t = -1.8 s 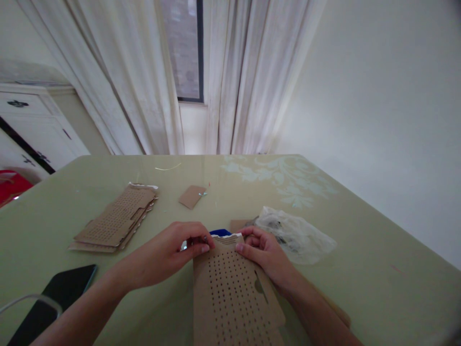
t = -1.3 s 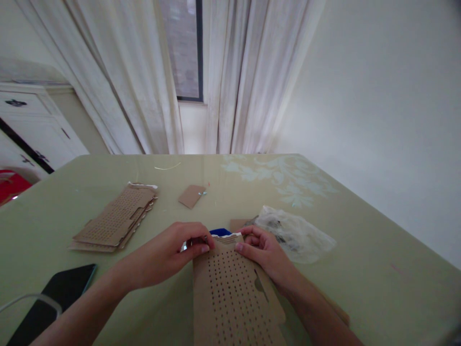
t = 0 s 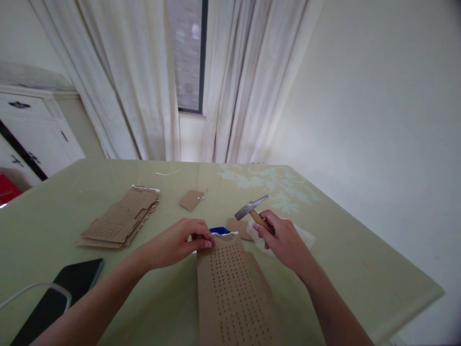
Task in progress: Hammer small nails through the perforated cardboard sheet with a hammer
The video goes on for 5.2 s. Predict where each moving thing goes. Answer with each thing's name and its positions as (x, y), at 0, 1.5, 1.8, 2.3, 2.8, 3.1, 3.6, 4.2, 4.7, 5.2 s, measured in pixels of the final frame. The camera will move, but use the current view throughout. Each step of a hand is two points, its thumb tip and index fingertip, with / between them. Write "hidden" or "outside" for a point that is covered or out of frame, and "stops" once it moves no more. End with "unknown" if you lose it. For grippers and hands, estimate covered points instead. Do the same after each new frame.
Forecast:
perforated cardboard sheet: (232, 291) (233, 297) (235, 295) (242, 289) (250, 296) (245, 308) (240, 305) (237, 307) (234, 298) (234, 296)
wooden-handled hammer: (281, 245) (276, 250) (270, 275) (286, 273) (297, 290) (290, 292) (278, 285) (274, 283) (273, 279) (275, 276)
blue plastic basket: (220, 232) (220, 232) (220, 232) (220, 232) (208, 267) (213, 257) (219, 244) stops
small nail: hidden hidden hidden hidden hidden (213, 230) (215, 230) (214, 253) (209, 256) (212, 260)
left hand: (213, 242)/(210, 251) (214, 242)/(208, 252) (215, 242)/(210, 251) (208, 221)/(211, 227) (207, 241)/(207, 251) (211, 233)/(217, 238) (214, 230)/(218, 235) (213, 250)/(214, 256) (207, 257)/(210, 266) (208, 262)/(215, 266)
right hand: (255, 224)/(255, 226) (248, 225)/(252, 229) (235, 237)/(246, 234) (255, 234)/(266, 235) (266, 248)/(278, 249) (256, 255)/(269, 251) (241, 254)/(253, 244) (238, 255)/(250, 248) (238, 259)/(248, 253) (249, 239)/(252, 252)

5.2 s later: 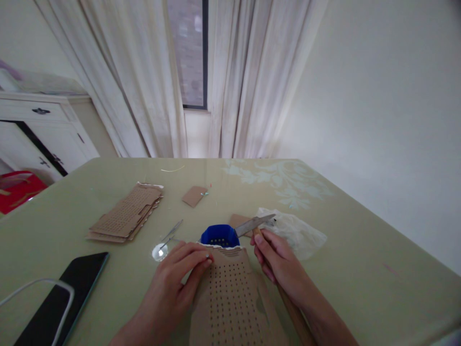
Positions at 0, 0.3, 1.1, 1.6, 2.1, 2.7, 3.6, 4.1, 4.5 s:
perforated cardboard sheet: (230, 298) (231, 304) (228, 319) (231, 316) (228, 313) (227, 297) (227, 297) (229, 300) (229, 306)
wooden-handled hammer: (277, 279) (292, 270) (290, 285) (287, 282) (285, 279) (272, 267) (271, 271) (269, 275) (269, 279)
small nail: (210, 258) (214, 258) (214, 261) (214, 263) (212, 273) (211, 285) (211, 285) (210, 278) hidden
small nail: hidden hidden hidden hidden hidden hidden hidden (178, 239) (205, 263)
left hand: (207, 259)/(214, 264) (210, 260)/(217, 264) (210, 262)/(217, 272) (214, 274)/(217, 257) (213, 275)/(216, 254) (194, 273)/(193, 241) (179, 245)/(180, 250) (179, 245)/(179, 242) (202, 270)/(206, 260)
right hand: (251, 236)/(255, 250) (246, 249)/(241, 253) (236, 260)/(233, 263) (236, 259)/(232, 261) (235, 258)/(233, 261) (252, 234)/(245, 231) (244, 259)/(242, 238) (236, 268)/(241, 245) (232, 267)/(238, 246)

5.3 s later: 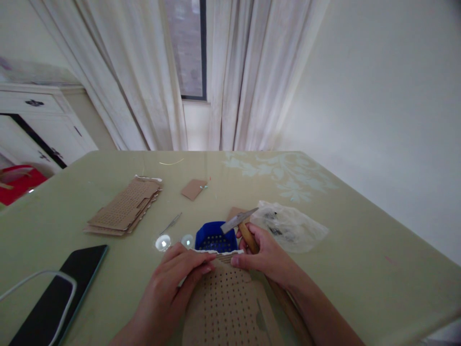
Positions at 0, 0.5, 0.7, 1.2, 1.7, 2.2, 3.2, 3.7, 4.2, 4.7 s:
perforated cardboard sheet: (227, 301) (227, 302) (227, 302) (225, 312) (224, 319) (228, 319) (228, 291) (224, 285) (223, 290) (223, 295)
wooden-handled hammer: (268, 274) (269, 274) (268, 275) (290, 268) (299, 285) (299, 291) (266, 271) (264, 269) (265, 274) (265, 278)
small nail: (214, 261) (214, 262) (211, 266) (212, 263) (214, 265) (215, 266) (212, 269) (211, 270) (208, 272) (206, 273)
small nail: (178, 248) (178, 248) (178, 248) (178, 248) (178, 248) (178, 248) (178, 248) (178, 248) (181, 242) (197, 261)
left hand: (206, 266)/(216, 259) (205, 264)/(216, 256) (208, 266)/(215, 268) (211, 265)/(218, 272) (213, 265)/(217, 278) (217, 278)/(220, 267) (213, 278)/(214, 252) (170, 227)/(163, 232) (177, 245)/(174, 253) (188, 260)/(193, 262)
right hand: (229, 261)/(238, 241) (229, 263)/(237, 241) (229, 260)/(237, 240) (245, 250)/(238, 253) (240, 263)/(230, 262) (239, 265)/(234, 266) (230, 268)/(235, 242) (230, 267)/(231, 243) unknown

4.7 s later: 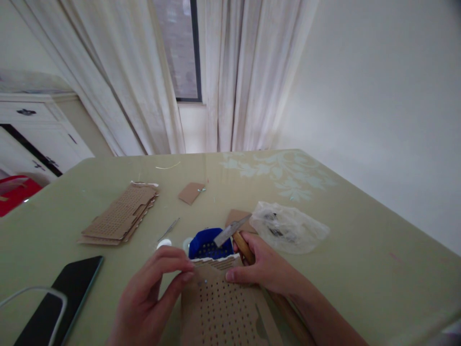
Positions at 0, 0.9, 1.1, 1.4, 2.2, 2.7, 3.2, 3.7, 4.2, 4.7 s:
perforated cardboard sheet: (223, 305) (223, 312) (222, 312) (222, 312) (223, 312) (225, 315) (225, 323) (227, 329) (229, 329) (234, 327)
wooden-handled hammer: (267, 283) (263, 286) (263, 287) (264, 287) (264, 288) (267, 288) (293, 274) (298, 292) (297, 300) (292, 291)
small nail: (194, 270) (207, 273) (206, 274) (206, 274) (205, 276) (208, 275) (209, 272) (212, 277) hidden hidden
left hand: (185, 269)/(191, 271) (194, 275)/(210, 272) (194, 276)/(210, 272) (195, 277)/(211, 272) (195, 276)/(210, 273) (204, 276)/(209, 277) (207, 275)/(211, 278) (208, 276)/(216, 279) (213, 281)/(218, 268) (219, 288)/(217, 263)
right hand: (223, 279)/(225, 250) (222, 284)/(219, 250) (221, 283)/(219, 250) (221, 284)/(219, 252) (222, 286)/(219, 251) (224, 260)/(229, 254) (241, 259)/(231, 260) (238, 269)/(238, 277) (238, 276)/(234, 279) (236, 264)/(235, 270)

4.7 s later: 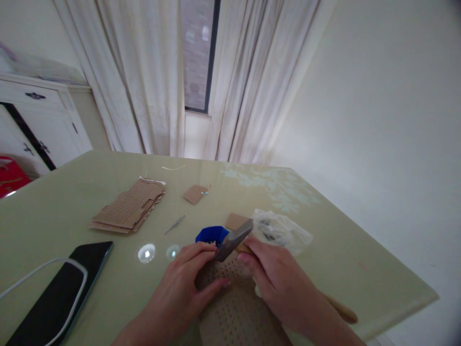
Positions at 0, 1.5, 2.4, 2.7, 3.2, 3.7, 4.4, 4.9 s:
perforated cardboard sheet: (234, 308) (222, 294) (229, 298) (229, 299) (228, 309) (230, 311) (230, 312) (231, 302)
wooden-handled hammer: (285, 274) (260, 274) (261, 277) (270, 267) (297, 280) (300, 288) (278, 276) (267, 270)
small nail: (169, 230) (176, 222) (217, 266) (220, 267) (221, 269) hidden hidden hidden
left hand: (222, 276)/(221, 255) (174, 226)/(177, 224) (213, 269)/(220, 274) (216, 270)/(223, 274) (218, 268)/(223, 278) (219, 268)/(223, 278) (221, 283)/(225, 260) (217, 268)/(223, 263)
right hand: (241, 253)/(238, 259) (226, 264)/(236, 253) (226, 263)/(232, 250) (246, 232)/(243, 247) (251, 260)/(246, 267) (249, 261)/(244, 269) unknown

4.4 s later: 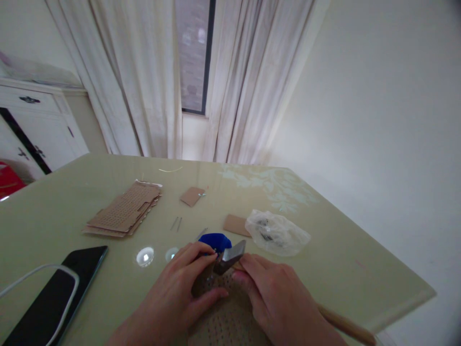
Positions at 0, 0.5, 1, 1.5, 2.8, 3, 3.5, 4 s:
perforated cardboard sheet: (227, 315) (227, 304) (221, 290) (221, 293) (230, 299) (230, 298) (233, 303) (231, 312)
wooden-handled hammer: (275, 277) (264, 271) (260, 274) (262, 276) (264, 277) (264, 277) (265, 280) (297, 274)
small nail: (174, 224) (174, 224) (174, 224) (168, 230) (218, 267) (219, 268) (223, 272) (225, 266)
left hand: (218, 286)/(221, 262) (214, 271)/(219, 265) (175, 235)/(180, 226) (161, 236)/(165, 240) (215, 268)/(217, 273) (217, 270)/(221, 273) (219, 271)/(225, 277) (220, 268)/(225, 279)

